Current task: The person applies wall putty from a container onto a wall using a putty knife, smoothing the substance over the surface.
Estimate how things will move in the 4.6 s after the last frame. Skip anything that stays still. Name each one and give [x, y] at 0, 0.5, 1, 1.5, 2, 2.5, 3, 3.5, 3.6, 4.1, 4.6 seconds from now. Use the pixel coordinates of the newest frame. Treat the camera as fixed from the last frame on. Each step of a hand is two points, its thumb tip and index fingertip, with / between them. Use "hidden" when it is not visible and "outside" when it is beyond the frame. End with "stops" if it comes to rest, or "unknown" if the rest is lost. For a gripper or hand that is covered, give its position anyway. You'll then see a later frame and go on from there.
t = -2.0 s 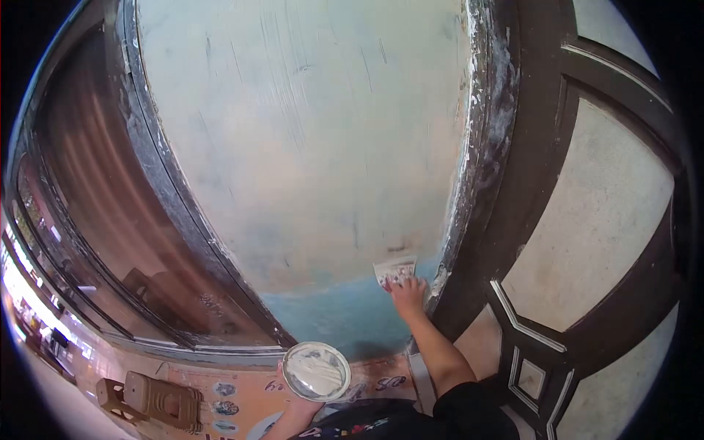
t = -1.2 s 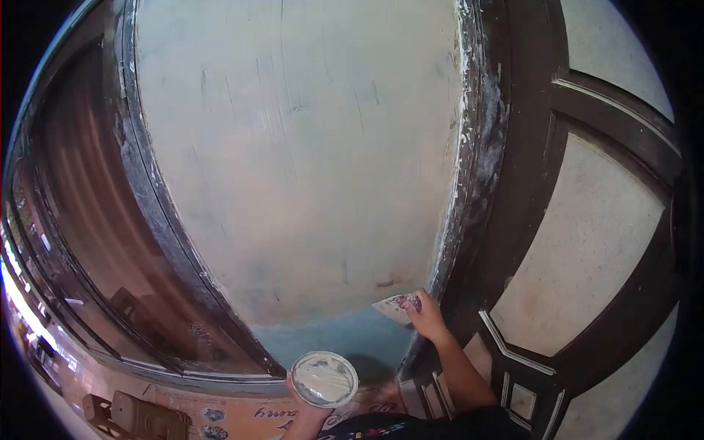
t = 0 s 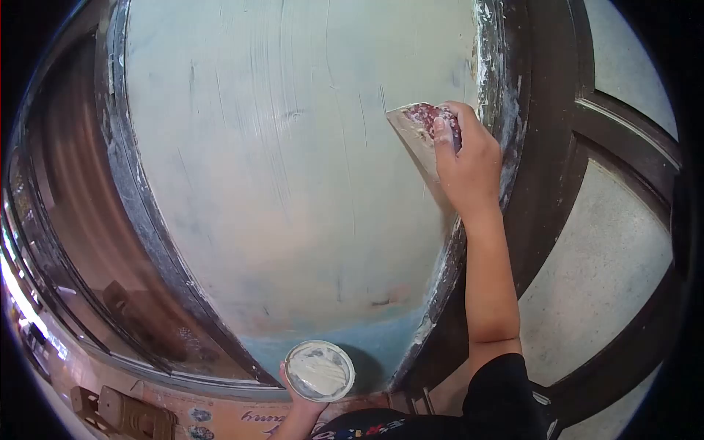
round tub of white putty: [319, 371] [310, 368] [307, 361] [295, 332] [298, 335] [295, 340] [295, 346] [296, 351] [294, 357] [284, 378] [287, 368]
wide red putty knife: [424, 132] [420, 131] [416, 201] [362, 290] [361, 300] [361, 237] [361, 177] [359, 126] [371, 180] [366, 315] [394, 190]
left hand: [279, 363]/[311, 348] [272, 359]/[303, 344] [265, 351]/[299, 336] [244, 325]/[288, 302] [245, 327]/[288, 303] [245, 333]/[283, 308] [249, 345]/[281, 319] [250, 343]/[286, 324] [249, 349]/[285, 329] [240, 369]/[274, 352] [244, 363]/[276, 343]
right hand: [442, 123]/[447, 108] [440, 127]/[445, 108] [440, 183]/[443, 174] [378, 280]/[380, 270] [375, 291]/[376, 278] outside outside [360, 158]/[353, 142] [367, 212]/[361, 197] [362, 334]/[360, 328] [407, 214]/[403, 196]

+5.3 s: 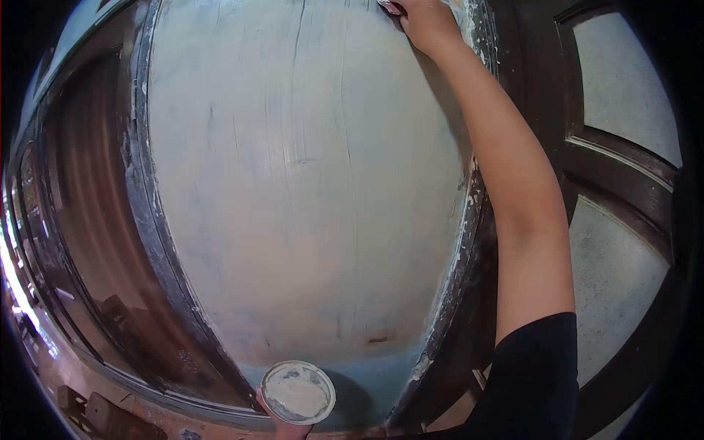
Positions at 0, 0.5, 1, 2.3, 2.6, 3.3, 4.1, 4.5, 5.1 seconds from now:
round tub of white putty: [298, 393] [309, 391] [307, 350] [307, 336] [299, 344] [293, 356] [298, 356] [300, 356] [296, 361]
wide red putty knife: [389, 7] [420, 45] [325, 318] [365, 253] [417, 14] [416, 0] outside [336, 31] [383, 244]
left hand: [254, 389]/[284, 370] [263, 380]/[298, 363] [255, 339]/[297, 317] [254, 333]/[292, 306] [248, 336]/[286, 311] [245, 347]/[280, 327] [252, 345]/[288, 327] [255, 342]/[294, 328] [251, 350]/[287, 333]
right hand: [401, 7]/[395, 6] [438, 69]/[425, 45] [340, 320]/[336, 300] [389, 267]/[401, 245] [444, 11]/[453, 5] outside outside [351, 47]/[339, 34] [385, 268]/[377, 252]

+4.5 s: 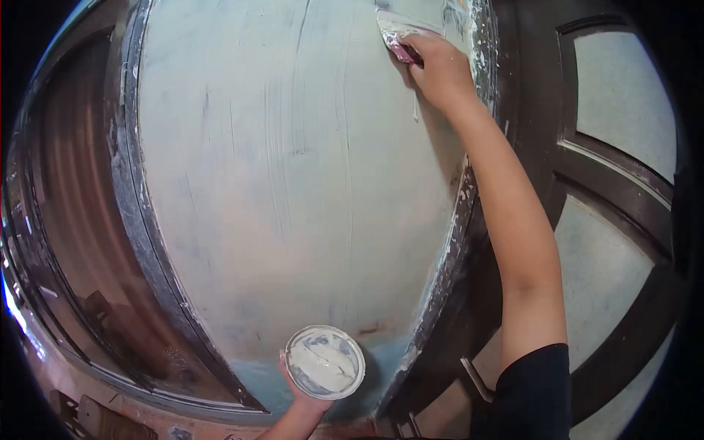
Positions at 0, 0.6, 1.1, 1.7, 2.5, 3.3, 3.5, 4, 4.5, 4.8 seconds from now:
round tub of white putty: [324, 362] [319, 367] [319, 371] [318, 371] [320, 371] [317, 376] stops
wide red putty knife: [403, 35] [389, 246] [379, 332] [382, 303] [391, 311] [372, 309] [369, 328] [368, 319] [366, 311] [370, 342]
left hand: [277, 353]/[313, 335] [274, 362]/[306, 340] [275, 363]/[306, 347] [277, 366]/[305, 348] [280, 364]/[308, 348] [280, 367]/[308, 354] unknown
right hand: [415, 58]/[405, 40] [388, 269]/[383, 255] [378, 351]/[375, 339] [394, 304]/[392, 297] [406, 305]/[406, 288] [380, 315]/[381, 319] [375, 335]/[375, 337] [372, 325]/[371, 330] [371, 320]/[370, 323] [376, 347]/[373, 349]

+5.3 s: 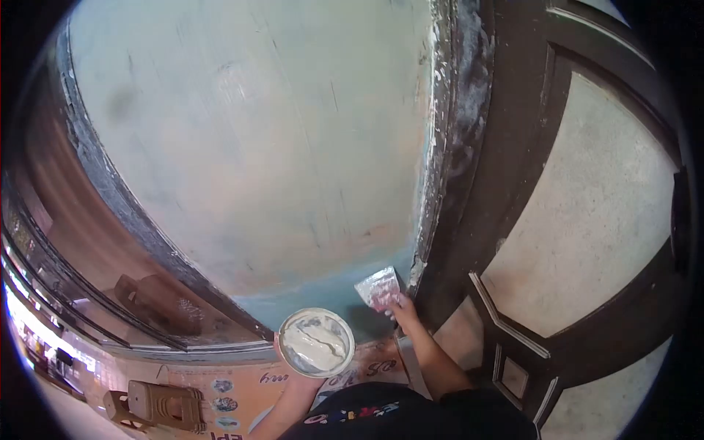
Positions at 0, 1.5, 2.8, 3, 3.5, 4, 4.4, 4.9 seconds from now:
round tub of white putty: [316, 342] [315, 329] [312, 347] [312, 350] [309, 350] [315, 341] [317, 336] [338, 330]
wide red putty knife: [380, 289] hidden [378, 194] [379, 266] [376, 282] outside hidden [407, 82]

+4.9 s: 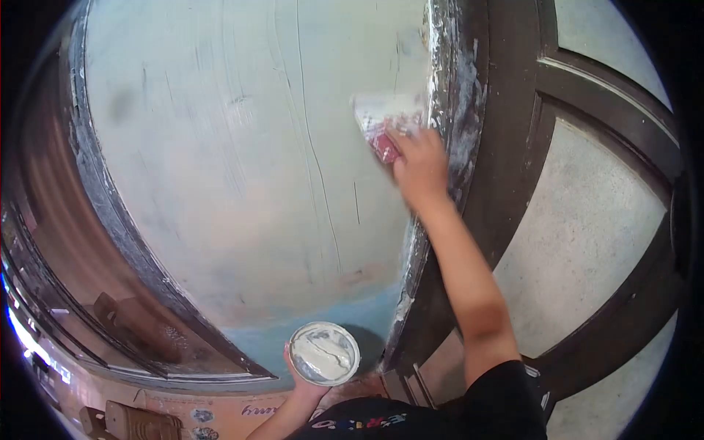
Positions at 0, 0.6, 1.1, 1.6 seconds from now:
round tub of white putty: [324, 353] [321, 363] [317, 370] [290, 370]
wide red putty knife: [386, 122] [374, 303] [384, 228] hidden
left hand: [284, 343]/[317, 328] [283, 355]/[313, 339] [277, 364]/[306, 347] [250, 370]/[276, 347]
right hand: [404, 157]/[387, 130] [378, 321]/[371, 304] [398, 249]/[395, 233] outside

